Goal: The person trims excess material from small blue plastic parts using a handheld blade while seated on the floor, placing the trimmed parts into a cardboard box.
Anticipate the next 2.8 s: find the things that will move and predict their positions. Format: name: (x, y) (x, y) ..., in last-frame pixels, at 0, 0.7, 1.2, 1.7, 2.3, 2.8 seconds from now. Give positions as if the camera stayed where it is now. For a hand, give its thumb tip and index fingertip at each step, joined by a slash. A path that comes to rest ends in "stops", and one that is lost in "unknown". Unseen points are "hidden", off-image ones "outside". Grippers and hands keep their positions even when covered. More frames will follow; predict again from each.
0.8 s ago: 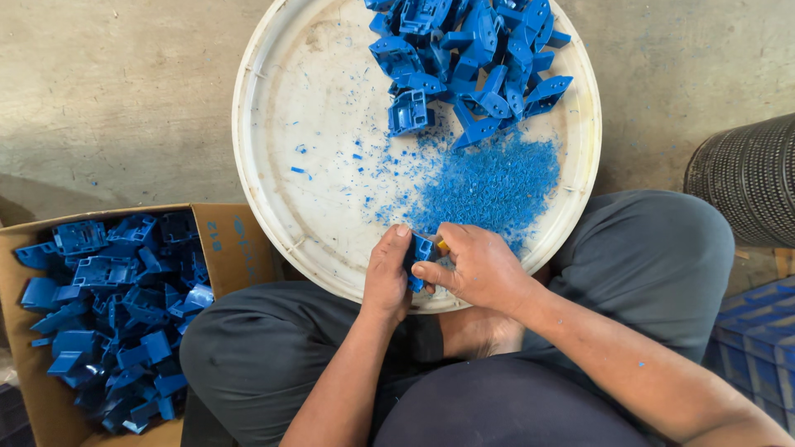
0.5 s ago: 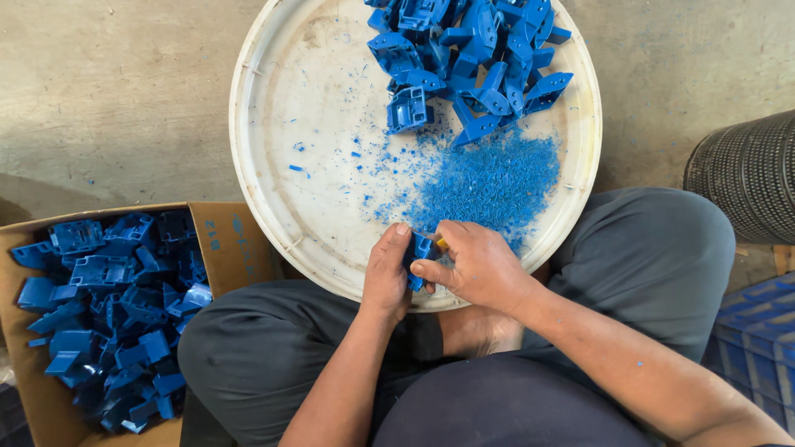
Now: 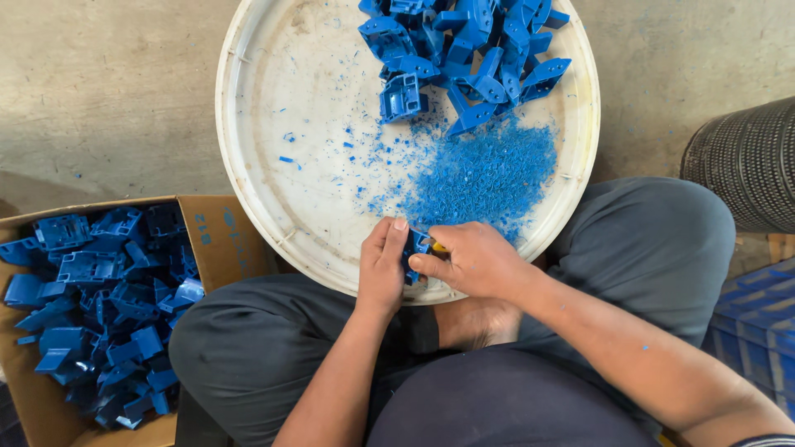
left hand: (398, 222)/(412, 241) (389, 223)/(404, 238) (389, 222)/(399, 243) (387, 221)/(398, 244) (385, 222)/(398, 233) (389, 220)/(398, 236)
right hand: (411, 265)/(445, 256) (410, 274)/(438, 241) (406, 272)/(434, 240) (410, 266)/(445, 255) (408, 263)/(439, 240) (411, 264)/(444, 255)

